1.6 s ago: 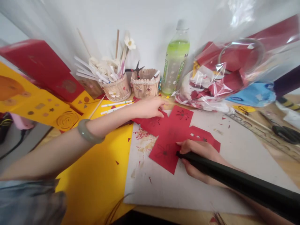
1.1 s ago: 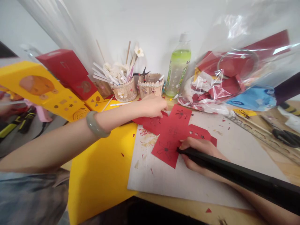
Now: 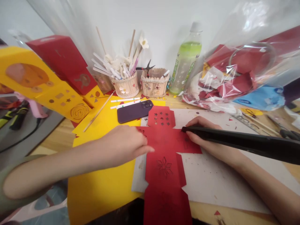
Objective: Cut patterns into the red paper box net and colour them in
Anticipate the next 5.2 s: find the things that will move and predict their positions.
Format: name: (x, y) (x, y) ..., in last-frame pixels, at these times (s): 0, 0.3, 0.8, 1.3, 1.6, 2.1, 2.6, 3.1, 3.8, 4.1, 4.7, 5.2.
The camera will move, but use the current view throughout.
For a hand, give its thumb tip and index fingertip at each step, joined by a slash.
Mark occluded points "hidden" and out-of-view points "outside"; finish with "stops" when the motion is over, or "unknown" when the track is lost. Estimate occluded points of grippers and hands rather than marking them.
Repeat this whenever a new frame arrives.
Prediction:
red paper box net with cut-out patterns: (164, 150) (164, 149) (164, 149) (164, 149) (164, 149) (164, 149) (164, 149) (164, 149) (166, 148) (172, 156) (180, 154) (177, 154)
black craft knife: (239, 141) (239, 143) (229, 138) (226, 142) (227, 143) (229, 145) (229, 145) (230, 145) (240, 143) (244, 143) (230, 143) (224, 141)
left hand: (153, 150)/(135, 155) (169, 129)/(171, 134) (178, 132)/(172, 130) (179, 133)/(172, 131) (179, 133)/(171, 131) (179, 133)/(172, 131) (179, 134)/(172, 131) (178, 133)/(172, 131) (171, 121)/(174, 122) (170, 123)/(172, 130) (179, 128)/(175, 127) (180, 128)/(175, 125)
right hand: (187, 132)/(187, 129) (187, 133)/(185, 130) (188, 131)/(186, 130) (190, 134)/(187, 133) (191, 135)/(189, 133) (193, 136)/(191, 135) (194, 137)/(192, 137) (196, 138)/(194, 138) (194, 137)/(192, 137) (192, 135)/(190, 134) (189, 132)/(187, 130) (191, 131)/(190, 130)

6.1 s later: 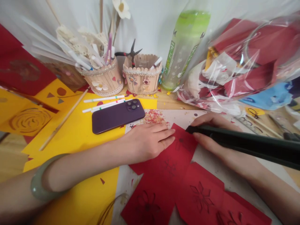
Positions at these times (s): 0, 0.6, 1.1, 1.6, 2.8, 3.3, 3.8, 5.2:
red paper box net with cut-out patterns: (172, 173) (172, 173) (172, 173) (172, 173) (172, 173) (172, 173) (169, 175) (145, 128)
black craft knife: (242, 142) (227, 143) (221, 147) (221, 153) (221, 153) (239, 133) (282, 168) (240, 157)
left hand: (167, 143)/(173, 139) (168, 142)/(174, 140) (168, 141)/(173, 140) (167, 141)/(174, 139) (167, 140)/(174, 140) (164, 142)/(172, 139) (152, 149)/(149, 138) (164, 152)/(172, 149)
right hand: (195, 132)/(193, 129) (187, 134)/(182, 133) (186, 137)/(180, 134) (187, 139)/(182, 137) (188, 145)/(187, 144) (197, 124)/(194, 121) (202, 134)/(196, 129) (191, 144)/(188, 146)

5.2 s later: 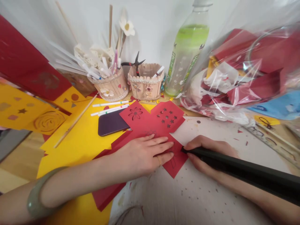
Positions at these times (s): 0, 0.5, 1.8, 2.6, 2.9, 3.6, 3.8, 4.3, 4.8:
red paper box net with cut-out patterns: (145, 133) (145, 133) (141, 144) (153, 168) (154, 176) (153, 171) stops
black craft knife: (240, 169) (235, 175) (254, 146) (296, 150) (278, 144) (212, 146) (206, 144) (203, 146) (202, 151)
left hand: (162, 158)/(171, 155) (164, 157)/(171, 154) (166, 149)/(174, 150) (164, 124)/(152, 130) (158, 144)/(162, 140) (155, 145)/(163, 138) (154, 144)/(162, 139) (153, 143)/(163, 138) (154, 145)/(164, 136)
right hand: (191, 152)/(187, 154) (190, 155)/(188, 156) (201, 139)/(204, 137) (208, 131)/(207, 130) (195, 133)/(195, 131) (172, 133)/(171, 130) (172, 133)/(171, 131) (171, 133)/(170, 132) (171, 135)/(170, 135)

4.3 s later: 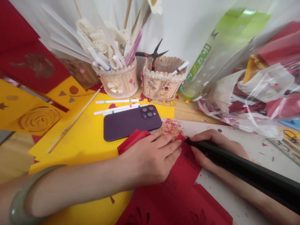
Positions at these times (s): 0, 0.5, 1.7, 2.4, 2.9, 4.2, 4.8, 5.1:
red paper box net with cut-out patterns: (171, 189) (171, 189) (171, 189) (171, 189) (178, 182) (191, 212) stops
black craft knife: (242, 169) (241, 175) (237, 176) (248, 148) hidden (233, 199) (229, 202) (236, 195)
left hand: (175, 157)/(181, 149) (172, 157)/(182, 146) (173, 156)/(182, 145) (173, 156)/(182, 146) (164, 148)/(173, 136) (158, 178)/(169, 161) stops
right hand: (193, 145)/(191, 143) (192, 147)/(193, 147) (195, 153)/(199, 154) (208, 140)/(210, 140) unknown

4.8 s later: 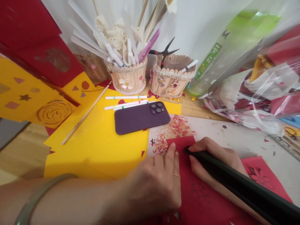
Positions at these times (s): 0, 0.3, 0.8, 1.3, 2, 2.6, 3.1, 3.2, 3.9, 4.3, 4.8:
red paper box net with cut-out patterns: (201, 198) (201, 198) (215, 210) (199, 189) hidden hidden hidden hidden hidden hidden hidden
black craft knife: (240, 186) (247, 179) hidden outside outside outside outside outside hidden hidden hidden
left hand: (170, 168)/(179, 153) (170, 169)/(178, 154) (171, 145)/(173, 140) (178, 141)/(176, 130) unknown
right hand: (193, 155)/(191, 155) (194, 151)/(195, 151) (284, 134)/(286, 127) outside unknown

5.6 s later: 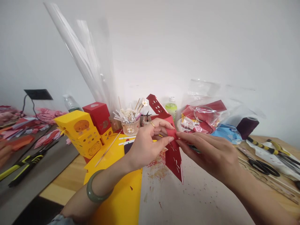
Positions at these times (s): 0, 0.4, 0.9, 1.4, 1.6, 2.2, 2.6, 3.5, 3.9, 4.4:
red paper box net with cut-out patterns: (171, 144) (172, 144) (177, 153) (181, 162) (183, 164) (177, 162) (175, 162) (174, 159) stops
left hand: (173, 138)/(172, 130) (173, 138)/(173, 134) (171, 140)/(169, 125) (168, 134)/(174, 130) (168, 134)/(175, 137) (175, 138)/(174, 140) (175, 138)/(173, 142) (169, 140)/(170, 127) (170, 140)/(169, 127) (172, 144)/(171, 130)
right hand: (180, 142)/(177, 136) (180, 143)/(176, 138) (186, 142)/(181, 145) (184, 133)/(176, 132) (182, 135)/(180, 139) (178, 138)/(176, 140) (177, 137)/(177, 140) (179, 134)/(178, 136) (178, 137)/(175, 133) (175, 140)/(175, 138)

